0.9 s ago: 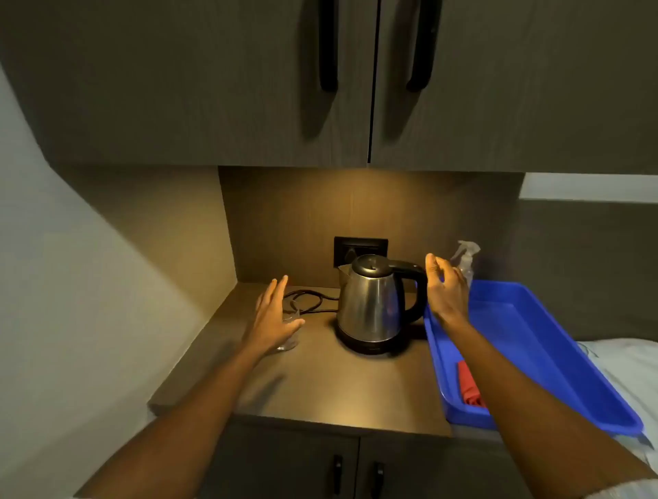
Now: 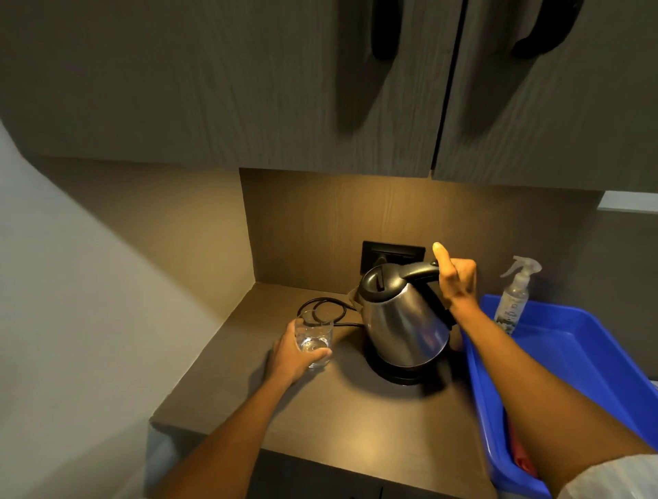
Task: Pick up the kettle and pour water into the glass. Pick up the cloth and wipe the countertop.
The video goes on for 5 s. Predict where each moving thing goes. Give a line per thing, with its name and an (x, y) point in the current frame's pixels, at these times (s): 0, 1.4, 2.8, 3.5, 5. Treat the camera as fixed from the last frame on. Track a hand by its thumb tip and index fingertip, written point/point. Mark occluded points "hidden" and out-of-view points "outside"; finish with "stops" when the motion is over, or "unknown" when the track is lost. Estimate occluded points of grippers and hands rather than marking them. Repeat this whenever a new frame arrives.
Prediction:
steel electric kettle: (402, 319) (365, 293) (391, 314) (398, 324) (401, 320)
red cloth: (521, 453) (521, 453) (521, 453) (521, 453) (567, 440)
left hand: (332, 354)/(298, 320) (330, 357)/(316, 324) (329, 353)/(301, 323) (329, 354)/(299, 319) (534, 427)/(520, 406)
right hand: (432, 245)/(445, 276) (321, 239)/(356, 252) (418, 242)/(421, 274) (470, 286)/(457, 305) (558, 426)/(584, 426)

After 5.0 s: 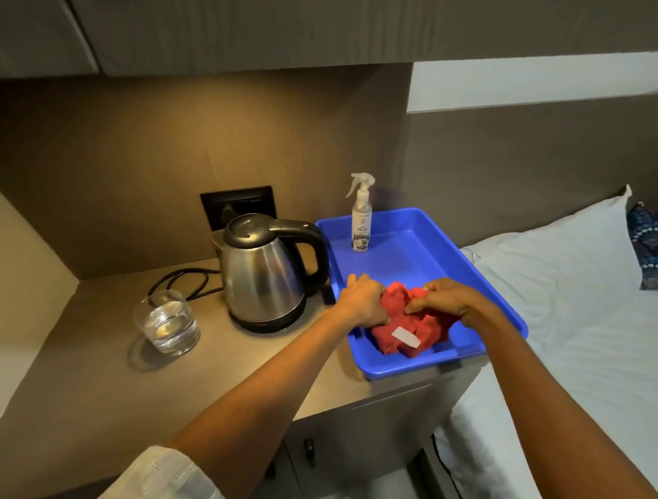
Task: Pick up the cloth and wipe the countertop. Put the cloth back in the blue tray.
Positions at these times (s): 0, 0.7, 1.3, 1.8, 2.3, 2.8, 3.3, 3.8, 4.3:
clear drinking glass: (169, 324) (169, 324) (163, 316) (92, 338) (55, 362) (147, 324) (164, 331) stops
red cloth: (411, 321) (218, 377) (211, 372) (192, 333) (141, 371) (245, 365) (245, 375) (265, 366) (423, 328)
left hand: (389, 320)/(377, 308) (198, 363)/(178, 337) (187, 325)/(149, 311) (122, 348)/(67, 333) (89, 374)/(25, 357) (174, 340)/(128, 317) (178, 346)/(108, 320) (255, 347)/(241, 323) (406, 322)/(386, 321)
right hand: (405, 312)/(421, 304) (247, 345)/(259, 321) (185, 395)/(191, 354) (168, 336)/(188, 306) (107, 398)/(111, 362) (219, 371)/(233, 335) (249, 364)/(281, 344) (274, 351)/(283, 334) (427, 318)/(432, 315)

